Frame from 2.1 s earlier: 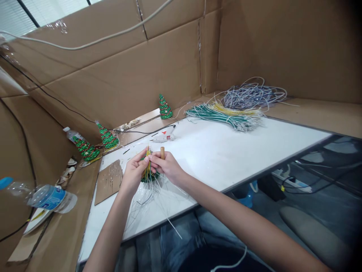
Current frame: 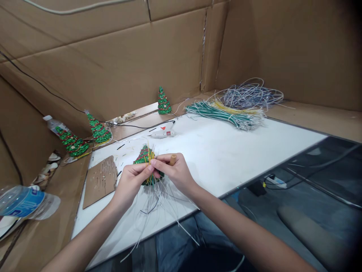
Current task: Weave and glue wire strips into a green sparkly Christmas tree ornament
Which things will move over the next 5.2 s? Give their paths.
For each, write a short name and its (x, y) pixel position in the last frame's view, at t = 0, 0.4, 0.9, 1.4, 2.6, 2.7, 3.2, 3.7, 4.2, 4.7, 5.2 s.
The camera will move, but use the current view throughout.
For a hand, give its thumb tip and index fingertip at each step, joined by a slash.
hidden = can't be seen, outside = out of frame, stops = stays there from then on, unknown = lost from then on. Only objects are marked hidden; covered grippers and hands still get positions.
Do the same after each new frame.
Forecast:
wooden-handled awl: (173, 160) (173, 162) (174, 163) (174, 163) (176, 163) (176, 163) (176, 162) (178, 160) (179, 159) (179, 160) (182, 147)
right hand: (150, 160)/(157, 175) (152, 158)/(158, 175) (154, 160)/(157, 176) (154, 163)/(154, 162) (163, 161)/(161, 162) (164, 161)/(161, 162) (165, 158)/(163, 160) (167, 156)/(164, 158) (167, 155)/(164, 157) (166, 155)/(165, 158) (165, 149)/(164, 151)

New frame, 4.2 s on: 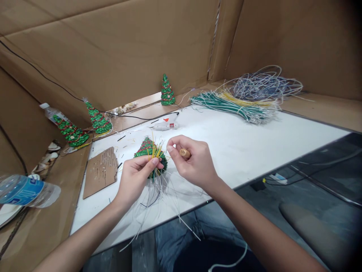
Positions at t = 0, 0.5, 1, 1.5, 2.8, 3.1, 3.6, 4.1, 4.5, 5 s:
wooden-handled awl: (184, 153) (185, 154) (188, 140) (205, 150) (192, 168) stops
left hand: (160, 159)/(164, 165) (159, 158)/(163, 166) (159, 159)/(160, 171) (155, 156)/(159, 168) (153, 154)/(157, 164) stops
right hand: (171, 148)/(168, 151) (170, 149)/(169, 151) (169, 142)/(167, 143) (202, 136)/(191, 146) (184, 163)/(186, 163) (184, 163)/(186, 164) (185, 163)/(186, 164) (186, 163)/(188, 164) (186, 162)/(188, 165) (186, 164)/(188, 167)

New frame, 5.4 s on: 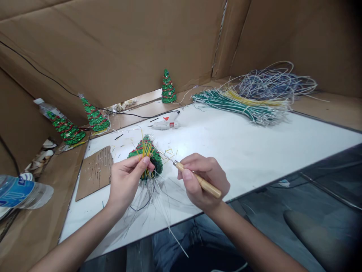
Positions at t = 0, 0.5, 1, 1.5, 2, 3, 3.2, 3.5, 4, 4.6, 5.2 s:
wooden-handled awl: (192, 175) (193, 175) (192, 175) (195, 175) (194, 174) (195, 169) (198, 165) (204, 128) (166, 125) (164, 117) (152, 125)
bunch of yellow-tipped wires: (146, 159) (146, 159) (146, 159) (147, 159) (147, 159) (148, 160) (148, 160) (145, 160) (143, 160) (144, 163) (138, 158)
left hand: (150, 158)/(154, 168) (150, 158)/(154, 167) (150, 159)/(154, 169) (151, 158)/(154, 168) (151, 159)/(154, 169) (151, 159)/(154, 169) (150, 159)/(154, 170) (148, 159)/(150, 173) (145, 159)/(147, 175) (144, 158)/(151, 174) (139, 155)/(143, 172)
right hand: (182, 170)/(185, 173) (183, 169)/(186, 171) (182, 169)/(186, 171) (184, 168)/(188, 171) (183, 168)/(188, 170) (188, 163)/(191, 167) (193, 158)/(195, 164) (209, 115)/(190, 120) (154, 145)/(160, 131) (157, 133)/(156, 123) (144, 141)/(148, 128)

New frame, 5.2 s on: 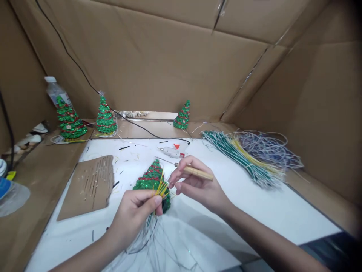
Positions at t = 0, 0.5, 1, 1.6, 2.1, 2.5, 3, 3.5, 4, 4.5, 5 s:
wooden-handled awl: (188, 170) (190, 180) (252, 217) (238, 257) (235, 256) (235, 253) (239, 256) stops
bunch of yellow-tipped wires: (158, 197) (162, 204) (165, 207) (171, 216) (169, 219) (170, 218) (172, 220) (172, 221) (171, 220) (173, 221) (174, 222)
left hand: (162, 195)/(161, 216) (168, 203)/(164, 222) (172, 204)/(171, 220) (177, 217)/(177, 230) (177, 219)/(176, 230) (177, 219)/(176, 230) (178, 220)/(177, 232) (179, 221)/(177, 231) (177, 220)/(176, 231) (180, 221)/(178, 233) (181, 222)/(178, 234)
right hand: (175, 184)/(182, 171) (175, 201)/(182, 181) (229, 196)/(210, 192) (229, 244)/(230, 249) (228, 244)/(228, 250) (227, 241)/(228, 250) (234, 243)/(232, 252) (236, 242)/(233, 251) (236, 242)/(233, 251) (236, 243)/(232, 250) (237, 240)/(233, 249)

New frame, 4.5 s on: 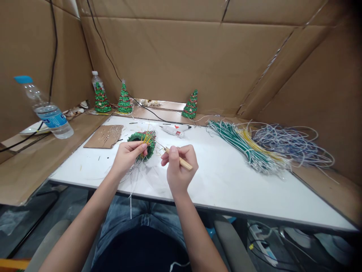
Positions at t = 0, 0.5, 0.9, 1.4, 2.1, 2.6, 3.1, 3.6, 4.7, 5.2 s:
wooden-handled awl: (175, 157) (175, 157) (177, 157) (178, 157) (178, 158) (192, 156) (174, 136) (171, 137) (165, 139) (165, 138)
right hand: (173, 147)/(173, 156) (174, 146)/(174, 157) (176, 145)/(175, 157) (177, 145)/(176, 157) (178, 146)/(177, 158) (188, 144)/(179, 144) (156, 142)/(155, 141) (155, 142)/(156, 145) (153, 142)/(153, 143) (153, 140)/(154, 142)

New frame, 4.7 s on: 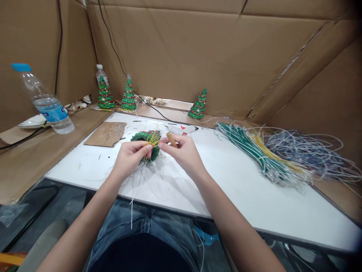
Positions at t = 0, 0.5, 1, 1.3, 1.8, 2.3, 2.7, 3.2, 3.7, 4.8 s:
wooden-handled awl: (173, 141) (173, 140) (173, 141) (172, 142) (172, 143) (174, 143) (187, 142) (197, 145) (187, 149) (186, 150)
bunch of yellow-tipped wires: (150, 145) (151, 146) (151, 145) (150, 145) (150, 145) (150, 146) (149, 146) (144, 141) stops
left hand: (153, 146)/(150, 158) (154, 147)/(151, 158) (153, 146)/(151, 157) (153, 146)/(151, 157) (153, 146)/(151, 157) (153, 146)/(152, 156) (152, 146)/(150, 156) (146, 140)/(146, 152) stops
right hand: (159, 144)/(159, 145) (160, 142)/(160, 144) (159, 144)/(159, 145) (161, 144)/(159, 145) (157, 148)/(158, 147) (156, 146)/(158, 145) (188, 128)/(177, 135) (187, 135)/(190, 141) (180, 141)/(182, 147) (180, 140)/(182, 148)

